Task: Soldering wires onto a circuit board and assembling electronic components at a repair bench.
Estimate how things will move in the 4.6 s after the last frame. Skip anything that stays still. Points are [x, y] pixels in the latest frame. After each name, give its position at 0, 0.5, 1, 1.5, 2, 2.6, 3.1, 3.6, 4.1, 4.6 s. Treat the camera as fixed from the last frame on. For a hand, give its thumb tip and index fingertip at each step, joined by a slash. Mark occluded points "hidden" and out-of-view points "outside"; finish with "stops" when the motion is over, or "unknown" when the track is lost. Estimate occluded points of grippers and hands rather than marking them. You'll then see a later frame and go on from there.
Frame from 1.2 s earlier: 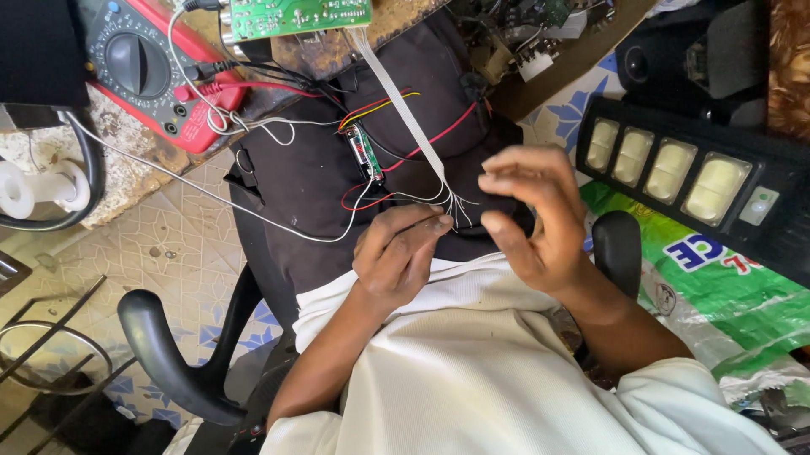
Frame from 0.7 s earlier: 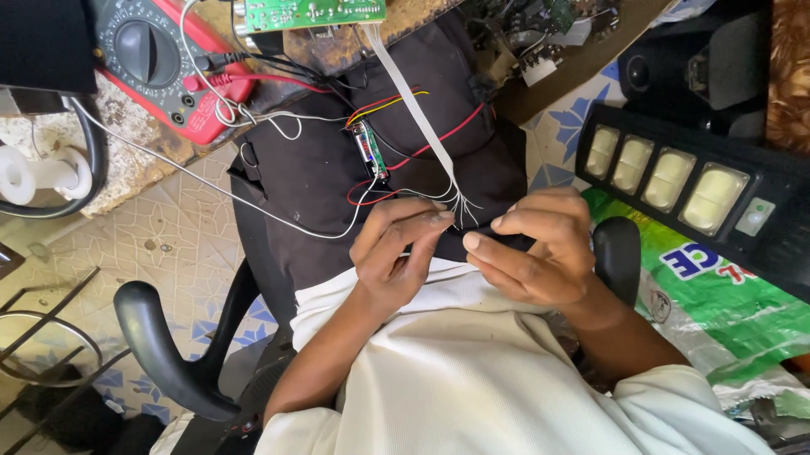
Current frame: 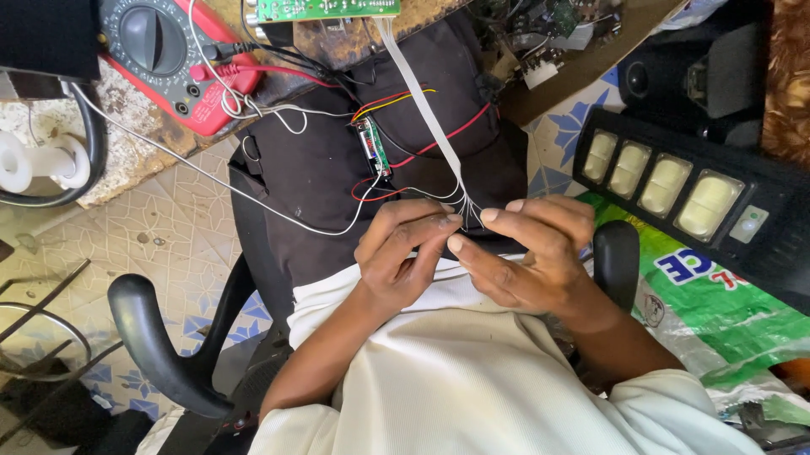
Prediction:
left hand: [451, 227]/[456, 221] [443, 225]/[448, 218] [442, 228]/[442, 222] [441, 228]/[441, 222] [435, 224]/[437, 225] [432, 222]/[433, 224] [440, 228]/[440, 220] [440, 228]/[439, 220] [444, 227]/[444, 220] [452, 230]/[453, 225]
right hand: [476, 258]/[448, 251] [501, 273]/[500, 260] [470, 280]/[459, 255] [492, 303]/[467, 271] [630, 450]/[590, 449] [473, 322]/[469, 286] [471, 270]/[460, 257] [491, 258]/[468, 249] [495, 244]/[469, 240] [488, 246]/[481, 241]

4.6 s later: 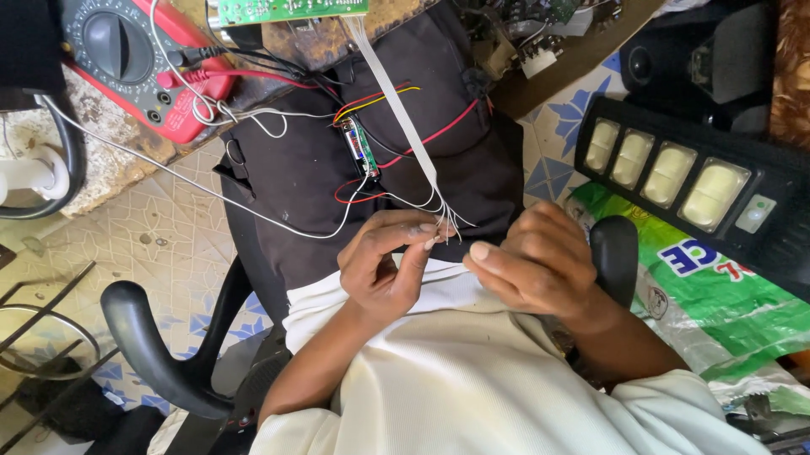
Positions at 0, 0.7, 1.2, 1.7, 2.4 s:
left hand: [435, 236]/[436, 231] [435, 236]/[432, 232] [419, 230]/[416, 224] [404, 232]/[399, 225] [395, 228]/[389, 222]
right hand: [472, 252]/[463, 248] [462, 252]/[443, 253] [460, 246]/[466, 252] [453, 253]/[460, 243] [453, 248]/[465, 239]

